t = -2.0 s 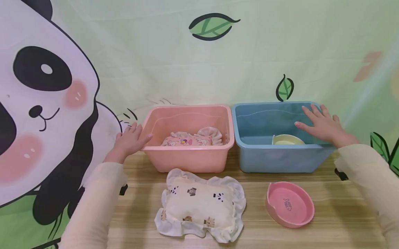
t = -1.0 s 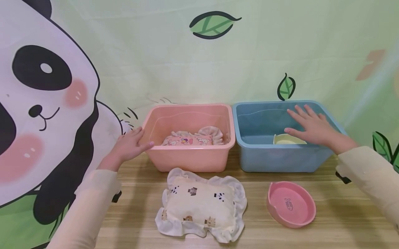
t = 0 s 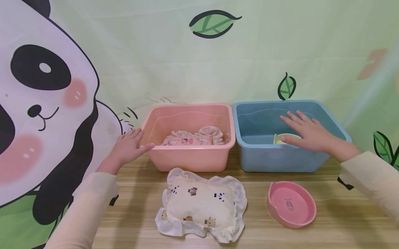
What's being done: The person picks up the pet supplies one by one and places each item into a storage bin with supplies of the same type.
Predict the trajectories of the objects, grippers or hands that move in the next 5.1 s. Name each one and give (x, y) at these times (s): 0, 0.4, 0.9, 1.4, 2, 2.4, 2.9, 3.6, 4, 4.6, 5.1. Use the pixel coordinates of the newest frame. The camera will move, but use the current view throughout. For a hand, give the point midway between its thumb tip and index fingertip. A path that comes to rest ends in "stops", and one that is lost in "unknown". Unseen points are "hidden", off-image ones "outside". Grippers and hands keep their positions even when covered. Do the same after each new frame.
right hand: (273, 128) (269, 133) (265, 137) (261, 141) (259, 146) (259, 149) (254, 155) (255, 162) (256, 165) (259, 170) (261, 172)

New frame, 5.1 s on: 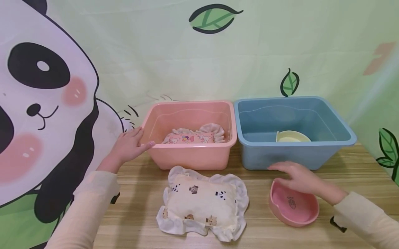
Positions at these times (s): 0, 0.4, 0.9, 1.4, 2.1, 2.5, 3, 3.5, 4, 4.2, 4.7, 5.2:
right hand: (263, 170) (265, 172) (267, 174) (271, 174) (274, 178) (276, 178) (279, 178) (283, 179) (286, 181) (287, 182) stops

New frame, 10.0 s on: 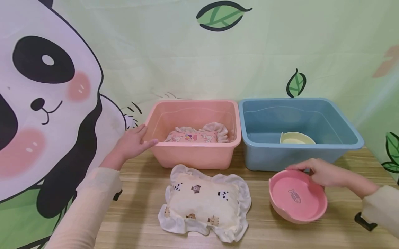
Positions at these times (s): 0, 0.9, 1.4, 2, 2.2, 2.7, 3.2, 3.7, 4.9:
pink pet bowl: (298, 196) (296, 188) (295, 183) (297, 178) (297, 177) (297, 173) (298, 168) (298, 166) (299, 157)
right hand: (288, 170) (284, 163) (284, 158) (285, 153) (285, 151) (286, 148) (286, 144) (286, 141) (289, 133)

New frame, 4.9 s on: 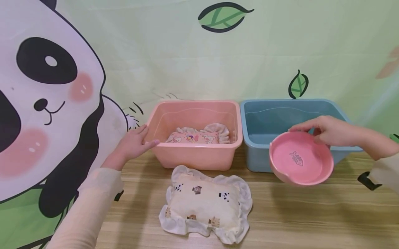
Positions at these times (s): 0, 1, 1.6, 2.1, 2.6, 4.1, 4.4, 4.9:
pink pet bowl: (301, 158) (300, 150) (298, 143) (296, 138) (294, 133) (292, 120) (290, 120) (286, 120)
right hand: (291, 135) (291, 127) (290, 123) (291, 119) (291, 115) (288, 104) (286, 104) (282, 105)

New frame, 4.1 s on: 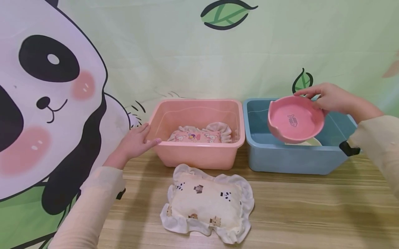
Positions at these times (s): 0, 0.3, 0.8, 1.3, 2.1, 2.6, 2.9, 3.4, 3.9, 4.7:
pink pet bowl: (296, 120) (293, 119) (290, 119) (289, 119) (289, 118) (288, 117) (286, 117) (284, 118) (281, 119) (275, 120)
right hand: (292, 103) (290, 103) (285, 104) (284, 105) (285, 103) (283, 102) (283, 103) (280, 104) (278, 105) (269, 107)

